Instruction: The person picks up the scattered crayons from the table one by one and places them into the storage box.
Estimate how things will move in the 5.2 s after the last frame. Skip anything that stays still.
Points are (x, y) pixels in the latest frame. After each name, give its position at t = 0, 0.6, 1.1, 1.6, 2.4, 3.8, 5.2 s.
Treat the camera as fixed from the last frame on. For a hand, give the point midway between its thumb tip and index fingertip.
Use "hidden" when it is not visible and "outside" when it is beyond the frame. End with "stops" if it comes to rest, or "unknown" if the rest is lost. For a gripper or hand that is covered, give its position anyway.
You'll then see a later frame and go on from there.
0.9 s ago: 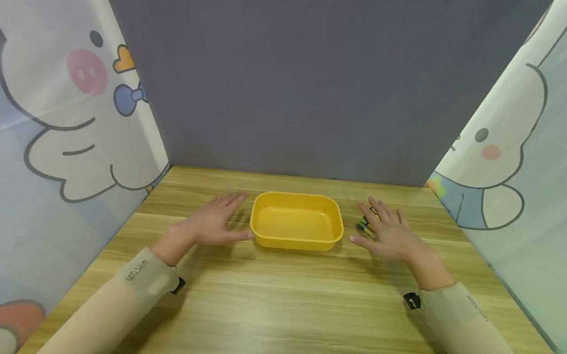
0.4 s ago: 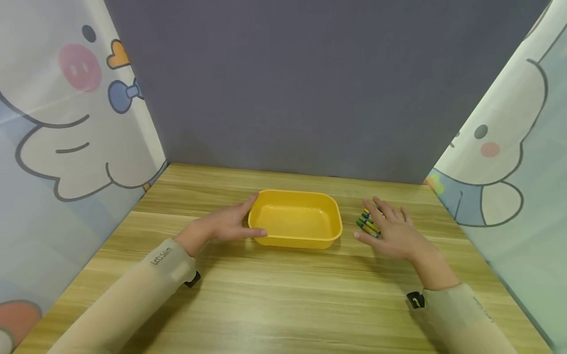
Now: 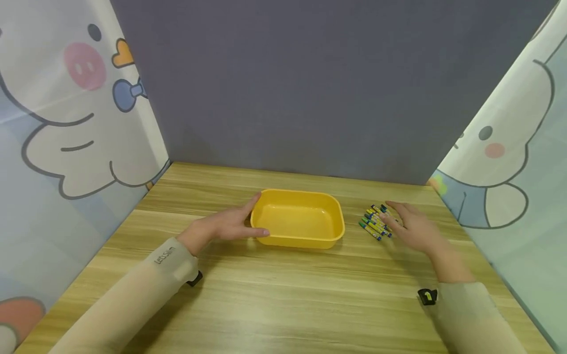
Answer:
dark blue crayon: hidden (388, 213) (392, 213) (389, 203) (317, 191) (273, 203) (273, 210)
right hand: (388, 211) (400, 216) (403, 219) (398, 207) (323, 193) (276, 206) (276, 213)

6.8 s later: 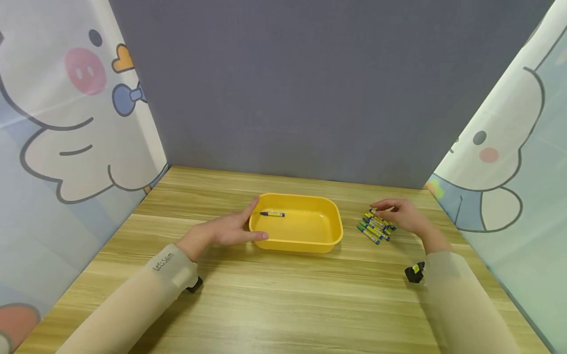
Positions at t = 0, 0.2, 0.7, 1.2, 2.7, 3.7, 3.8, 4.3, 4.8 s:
teal crayon: hidden (388, 220) (390, 221) (392, 221) (293, 210) (273, 220) stops
right hand: (377, 212) (391, 219) (398, 226) (400, 224) (298, 212) (275, 221) stops

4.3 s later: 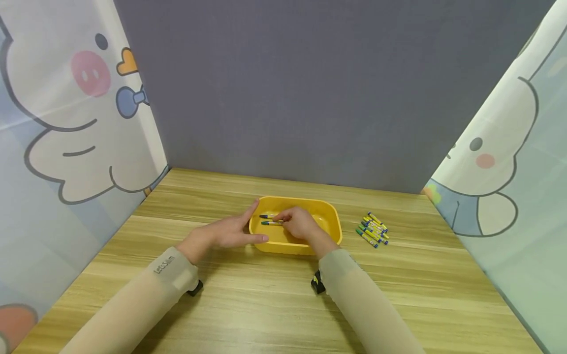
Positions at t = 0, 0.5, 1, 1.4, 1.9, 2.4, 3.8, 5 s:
dark gray-tipped crayon: hidden hidden hidden hidden (376, 220) (376, 220) (322, 203) (271, 219)
right hand: (276, 226) (275, 224) (276, 220) (306, 203) (376, 216) (384, 221) (330, 207) (276, 225)

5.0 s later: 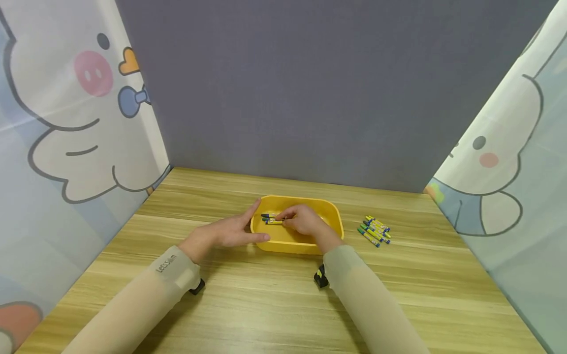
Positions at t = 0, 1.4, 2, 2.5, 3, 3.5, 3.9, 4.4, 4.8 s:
green crayon: (369, 237) (369, 237) (369, 237) (369, 238) (364, 240) (351, 216) (320, 209) (280, 216) (273, 222)
right hand: (278, 224) (315, 202) (371, 235) (373, 245) (372, 246) (358, 220) (326, 212) (282, 218) (273, 224)

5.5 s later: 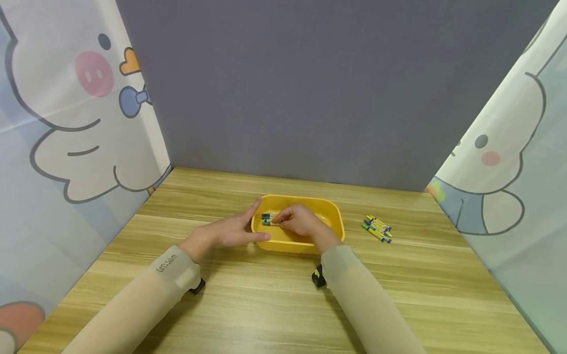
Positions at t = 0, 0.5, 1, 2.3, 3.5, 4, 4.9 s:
yellow-green crayon: (380, 223) (380, 223) hidden (384, 218) (287, 210) (273, 222) (273, 227)
right hand: (275, 227) (282, 214) (347, 208) (393, 220) (292, 213) (274, 224) (276, 223)

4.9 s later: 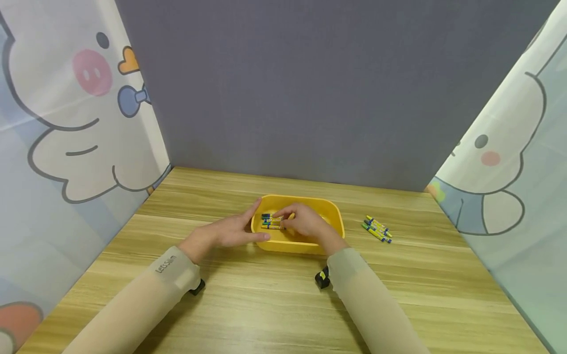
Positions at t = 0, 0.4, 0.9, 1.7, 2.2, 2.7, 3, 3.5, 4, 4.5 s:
yellow crayon: (377, 223) (377, 223) (377, 223) (383, 223) (364, 209) (322, 202) (299, 206) (274, 221) (272, 230) (272, 230)
right hand: (275, 224) (308, 207) (378, 217) (391, 226) (369, 211) (327, 205) (303, 208) (275, 222) (275, 231) (274, 233)

